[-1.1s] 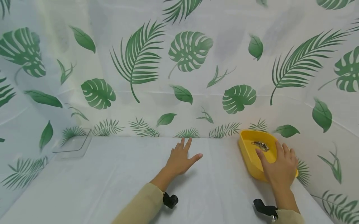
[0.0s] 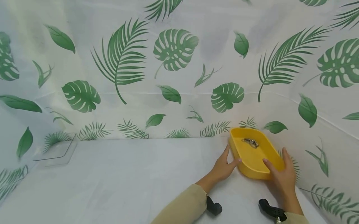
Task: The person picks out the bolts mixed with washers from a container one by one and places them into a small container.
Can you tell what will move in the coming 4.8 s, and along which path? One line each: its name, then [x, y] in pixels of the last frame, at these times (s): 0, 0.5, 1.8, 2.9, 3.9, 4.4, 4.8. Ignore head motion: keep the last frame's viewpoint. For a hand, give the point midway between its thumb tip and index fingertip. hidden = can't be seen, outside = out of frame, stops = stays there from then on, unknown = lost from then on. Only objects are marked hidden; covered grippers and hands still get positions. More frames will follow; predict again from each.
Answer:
yellow plastic tray: [256, 154] [256, 154] [239, 154] [219, 154] [193, 154] [180, 153] [167, 153]
left hand: [241, 150] [245, 151] [229, 152] [207, 152] [181, 151] [168, 151] [155, 151]
right hand: [281, 154] [283, 155] [262, 154] [240, 153] [214, 154] [200, 156] [188, 158]

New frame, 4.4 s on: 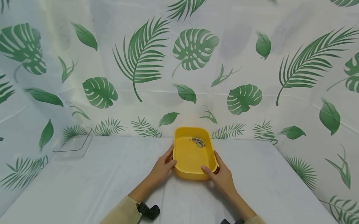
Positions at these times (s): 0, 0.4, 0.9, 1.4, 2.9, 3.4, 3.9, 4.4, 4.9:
yellow plastic tray: [194, 154] [181, 153] stops
left hand: [181, 151] [168, 150] [166, 151] [165, 149] [195, 139] [192, 141] [194, 142] [197, 143] [198, 145]
right hand: [214, 158] [201, 159] [199, 160] stops

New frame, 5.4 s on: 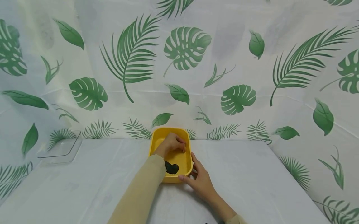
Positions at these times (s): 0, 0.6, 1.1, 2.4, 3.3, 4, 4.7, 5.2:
small metal bolt: hidden [185, 144] [185, 141] [152, 136] [111, 133] [90, 134] [75, 135] [71, 141]
left hand: [191, 146] [192, 143] [193, 141] [159, 136] [118, 133] [98, 134] [81, 134] [79, 140]

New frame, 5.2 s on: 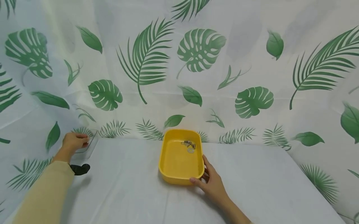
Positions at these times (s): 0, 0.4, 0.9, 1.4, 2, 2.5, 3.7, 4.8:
small clear plastic container: [81, 146] [82, 145] [87, 147] [90, 150] [99, 152] [106, 153] [114, 154] [114, 155]
left hand: [95, 139] [98, 140] [103, 142] [107, 143] [116, 146] [122, 148] [126, 149] [129, 150]

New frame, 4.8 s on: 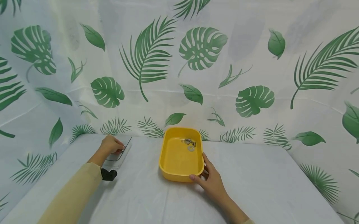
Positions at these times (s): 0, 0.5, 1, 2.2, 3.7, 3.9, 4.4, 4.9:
left hand: [130, 147] [128, 141] [143, 133] [196, 136] [195, 140] stops

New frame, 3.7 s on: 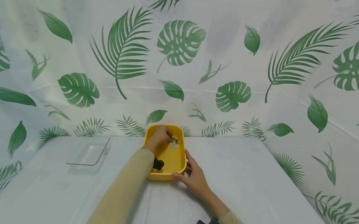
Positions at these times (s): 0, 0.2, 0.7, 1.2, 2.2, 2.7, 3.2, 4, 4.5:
small metal bolt: hidden hidden hidden hidden [172, 135] [158, 134] [146, 133] [112, 134] [100, 138]
left hand: [177, 137] [178, 137] [178, 139] [179, 140] [178, 135] [164, 134] [153, 133] [119, 133] [108, 137]

